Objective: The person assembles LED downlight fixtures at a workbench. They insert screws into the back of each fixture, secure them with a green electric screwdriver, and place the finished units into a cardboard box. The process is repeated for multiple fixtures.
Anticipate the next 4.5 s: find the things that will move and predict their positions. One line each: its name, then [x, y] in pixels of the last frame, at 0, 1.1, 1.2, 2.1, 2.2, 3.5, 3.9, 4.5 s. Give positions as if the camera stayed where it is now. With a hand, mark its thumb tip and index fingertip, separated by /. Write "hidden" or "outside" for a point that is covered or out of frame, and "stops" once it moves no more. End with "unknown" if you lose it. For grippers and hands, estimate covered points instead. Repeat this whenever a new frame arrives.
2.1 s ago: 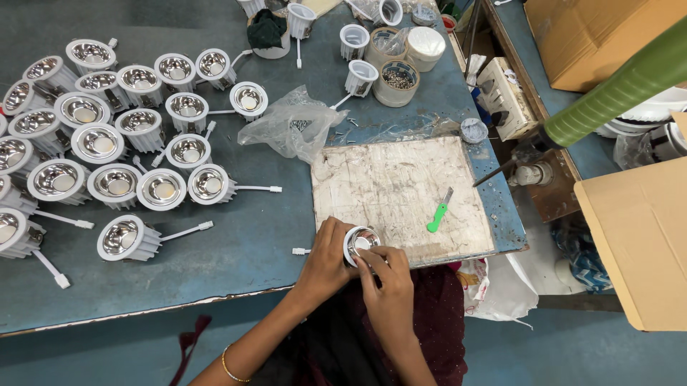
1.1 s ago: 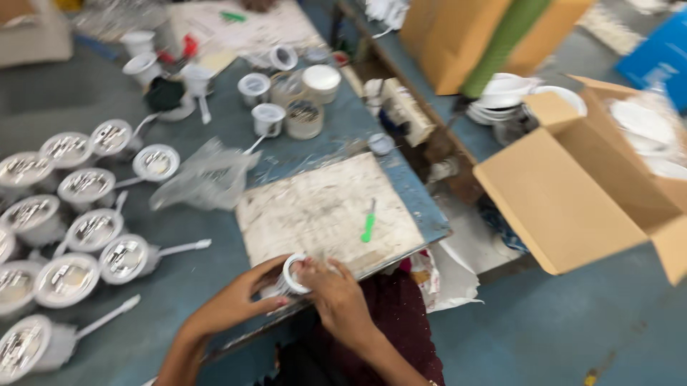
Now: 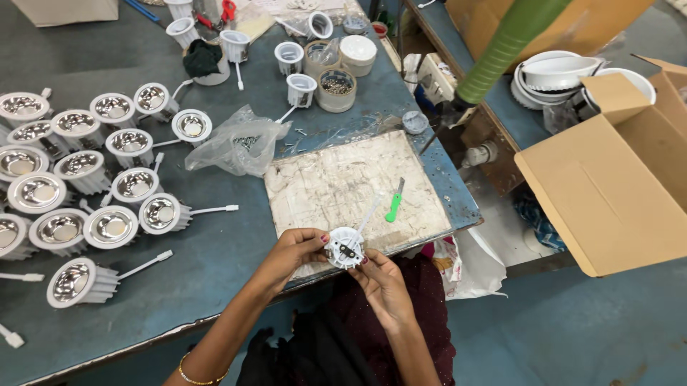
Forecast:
white LED downlight with cable: [345, 248] [345, 266] [345, 269] [345, 263] [346, 264] [350, 269] stops
left hand: [325, 237]/[334, 243] [336, 283]/[361, 244] [335, 286]/[360, 243] [338, 288]/[365, 254] [338, 289]/[365, 255] [341, 294]/[368, 258] stops
right hand: [365, 260]/[359, 252] [358, 292]/[350, 289] [358, 297]/[350, 294] [428, 273]/[422, 283] [460, 233]/[456, 227] [329, 186]/[330, 179] [371, 260]/[368, 251] [369, 264]/[362, 253]

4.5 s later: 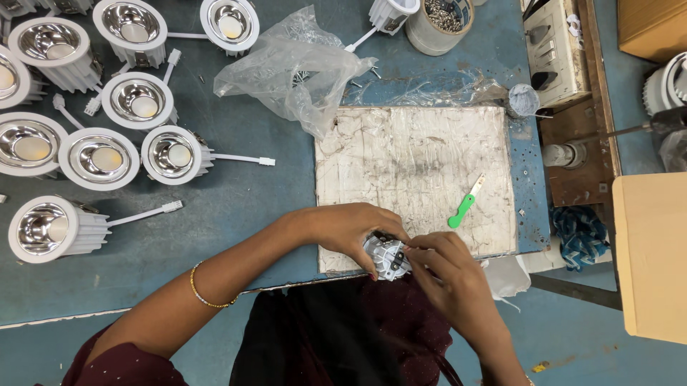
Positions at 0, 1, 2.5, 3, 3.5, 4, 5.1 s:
white LED downlight with cable: [389, 256] [388, 248] [393, 248] [395, 247] [396, 242] [394, 239] [400, 247]
green electric screwdriver: [672, 121] [672, 121] [672, 121] [672, 121] [672, 121] outside [577, 306]
left hand: [373, 281]/[405, 245] [373, 274]/[409, 242] [375, 274]/[412, 243] [376, 272]/[414, 241] [378, 266]/[414, 235] [378, 262]/[415, 234] [381, 271]/[418, 242]
right hand: [411, 265]/[408, 251] [378, 77]/[380, 70] [398, 280]/[402, 274] [397, 281]/[399, 270] [499, 235]/[505, 214] outside outside/[578, 239]

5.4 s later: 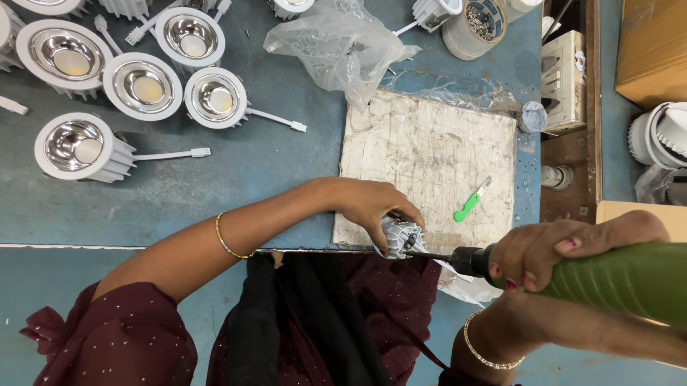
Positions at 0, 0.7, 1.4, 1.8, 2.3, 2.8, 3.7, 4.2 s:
white LED downlight with cable: [403, 236] [402, 238] [384, 222] [387, 227] [386, 228] [382, 235] [390, 186] [372, 179]
green electric screwdriver: [601, 277] hidden hidden hidden hidden hidden outside outside
left hand: [382, 258]/[419, 234] [380, 257]/[418, 237] [371, 243]/[404, 217] [372, 246]/[408, 221] [369, 247]/[406, 221] [369, 255]/[405, 227] [379, 196]/[408, 171] [348, 158]/[388, 164]
right hand: [667, 317]/[566, 247] [562, 303]/[518, 279] [679, 334]/[525, 222] outside/[570, 216] outside/[552, 201] [672, 297]/[511, 213] outside outside

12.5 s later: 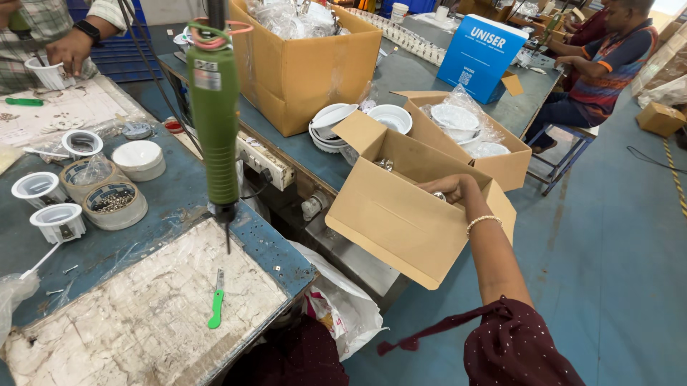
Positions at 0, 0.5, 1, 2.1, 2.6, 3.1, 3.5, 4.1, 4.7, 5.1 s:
white downlight housing with cable: [59, 222] [59, 222] [59, 222] [78, 213] outside [156, 383] outside outside outside outside
bunch of chrome reflectors: [438, 196] [428, 169] [232, 320] [80, 248] stops
small chrome reflector cup: hidden hidden hidden [123, 255] [129, 252] [186, 313] [157, 376] outside outside outside
right hand: [408, 191]/[404, 194] [417, 153]/[412, 159] [287, 300]/[263, 285] [144, 267]/[128, 240] [153, 261]/[140, 249] [206, 326]/[201, 315] outside/[169, 384] outside outside/[154, 378] outside

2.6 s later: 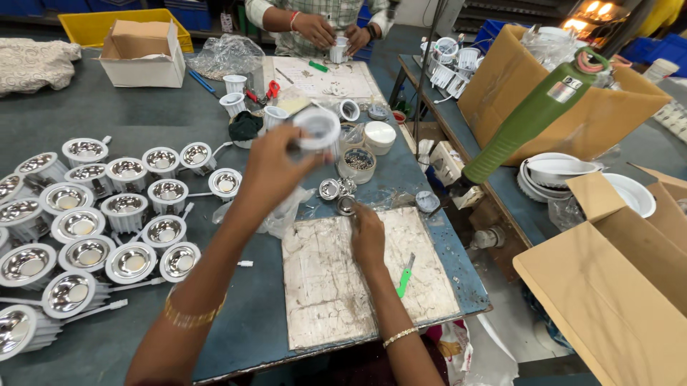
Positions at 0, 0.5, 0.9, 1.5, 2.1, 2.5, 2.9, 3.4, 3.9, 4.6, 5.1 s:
white downlight housing with cable: [316, 131] [336, 313] [340, 322] [340, 320] [341, 322] [337, 314] [340, 321] [347, 317] [343, 319] [340, 332] [354, 323]
small chrome reflector cup: [347, 205] [375, 276] [351, 311] [342, 316] [343, 318] [337, 311] [344, 306] hidden hidden hidden hidden
left hand: [325, 165]/[310, 148] [338, 340]/[330, 326] [340, 343]/[329, 295] [343, 341]/[327, 292] [342, 342]/[329, 293] [340, 336]/[324, 288] [329, 322]/[334, 289] [323, 308]/[333, 311] [319, 305]/[330, 313] [330, 309]/[335, 316] [344, 346]/[367, 306]
right hand: [357, 219]/[354, 206] [386, 295]/[383, 284] [358, 337]/[357, 323] [357, 340]/[344, 324] [353, 330]/[350, 312] [350, 352]/[336, 311] [345, 349]/[352, 312] [365, 318]/[360, 305] [370, 327]/[362, 317] [364, 339]/[357, 333] [370, 351]/[361, 345]

